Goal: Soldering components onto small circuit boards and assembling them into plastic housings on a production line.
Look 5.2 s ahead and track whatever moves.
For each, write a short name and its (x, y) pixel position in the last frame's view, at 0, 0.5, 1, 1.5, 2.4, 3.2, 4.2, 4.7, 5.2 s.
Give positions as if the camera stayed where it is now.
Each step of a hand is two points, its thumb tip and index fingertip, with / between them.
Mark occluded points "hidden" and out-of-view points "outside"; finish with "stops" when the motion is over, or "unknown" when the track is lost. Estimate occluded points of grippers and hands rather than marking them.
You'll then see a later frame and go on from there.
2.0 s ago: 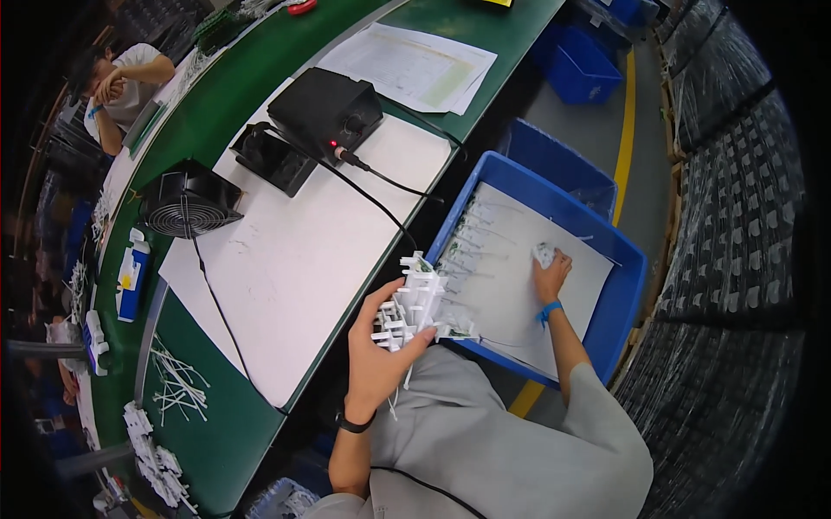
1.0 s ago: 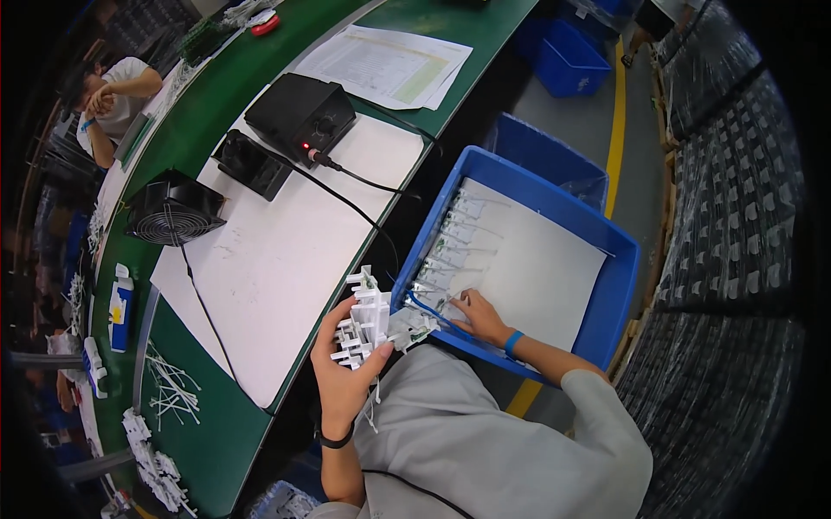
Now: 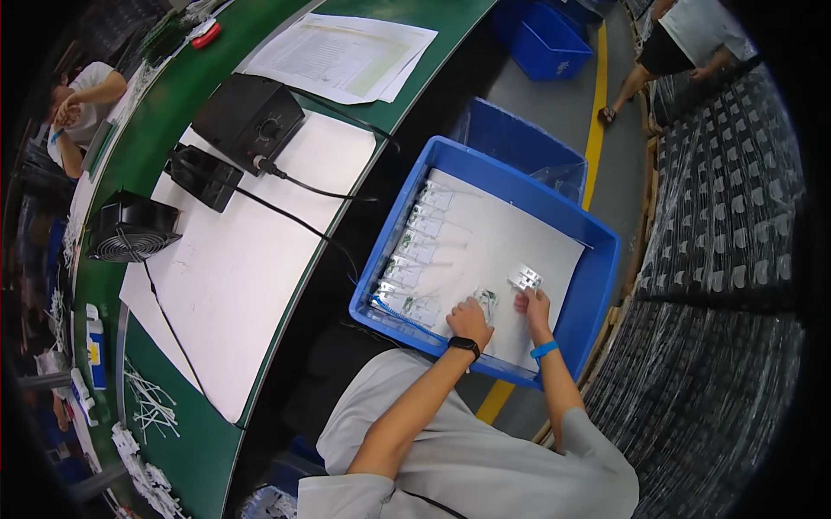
stack of white plastic housings: (484, 305) (486, 292) (476, 304) (463, 316) (427, 341) stops
white housing with circuit board: (526, 279) (533, 251) stops
white housing with circuit board: hidden hidden hidden (501, 260) (440, 274) (435, 280) stops
left hand: (490, 326)/(473, 302) (477, 304)/(459, 273) (451, 293)/(447, 285) (478, 300)/(464, 291) (482, 341)/(468, 332) (466, 323)/(449, 311) (464, 328)/(449, 323) stops
right hand: (527, 285)/(523, 288) (549, 248)/(554, 236) (478, 298)/(503, 295) (501, 255)/(501, 245) (453, 280)/(438, 272) (435, 278)/(437, 268) (442, 303)/(442, 296) (484, 303)/(494, 288) (486, 285)/(488, 271)

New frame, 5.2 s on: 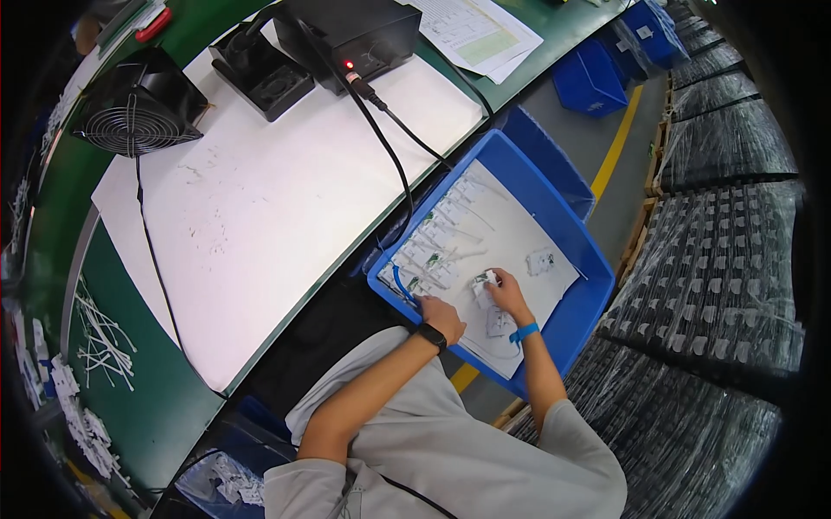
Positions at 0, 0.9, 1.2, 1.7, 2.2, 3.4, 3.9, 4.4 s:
white housing with circuit board: (484, 287) (477, 261) (484, 262) (475, 256) (457, 247) hidden hidden hidden
white housing with circuit board: hidden hidden hidden hidden hidden (488, 250) (483, 239) (473, 230)
left hand: (462, 323)/(439, 311) (446, 255)/(444, 250) (451, 261)/(448, 255) (449, 257)/(448, 254) (446, 261)/(445, 260) (464, 244)/(460, 226) (457, 240)/(460, 236) (454, 246)/(458, 239)
right hand: (483, 283)/(487, 269) (478, 262)/(481, 246) (485, 262)/(492, 249) (477, 258)/(482, 244) (454, 246)/(478, 219) (488, 262)/(498, 237) (481, 251)/(492, 225) (478, 243)/(484, 222)

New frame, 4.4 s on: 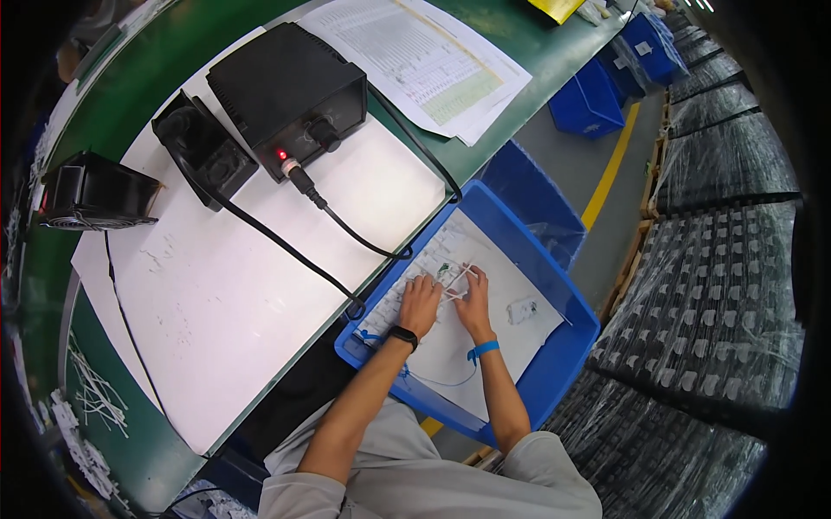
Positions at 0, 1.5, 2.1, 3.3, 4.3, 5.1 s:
white housing with circuit board: (522, 310) (491, 271) (483, 272) (473, 256) (469, 262) (450, 264)
left hand: (430, 295)/(434, 288) (440, 303)/(445, 286) (445, 315)/(450, 281) (443, 321)/(452, 284) stops
right hand: (456, 291)/(462, 269) (488, 270)/(496, 265) (489, 269)/(497, 263) (486, 246)/(488, 239) (490, 246)/(489, 244) (468, 282)/(479, 265)

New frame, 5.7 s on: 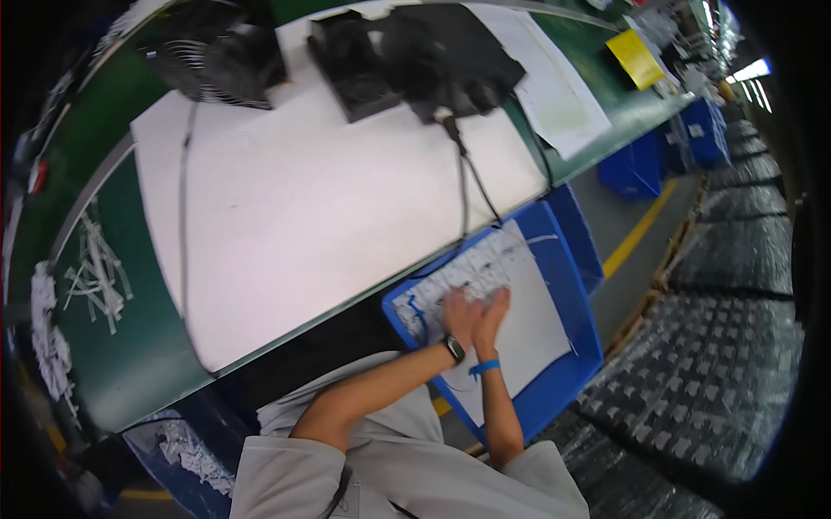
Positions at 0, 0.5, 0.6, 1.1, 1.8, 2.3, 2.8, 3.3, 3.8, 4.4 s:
white plastic housing: hidden hidden hidden hidden (42, 337) (22, 325) hidden hidden (32, 285) (71, 176)
small green circuit board with white wire: hidden hidden hidden hidden hidden (20, 259) (22, 278) (28, 261) (53, 240) (141, 137)
left hand: (471, 322)/(476, 300) outside outside unknown
right hand: (481, 303)/(500, 287) (378, 367)/(363, 368) (341, 382)/(319, 388) (245, 420)/(210, 439) (80, 269)/(76, 257) (21, 269)/(26, 266) (23, 285)/(29, 289) (28, 267)/(36, 271) (51, 244)/(49, 231) (133, 195)/(137, 188)

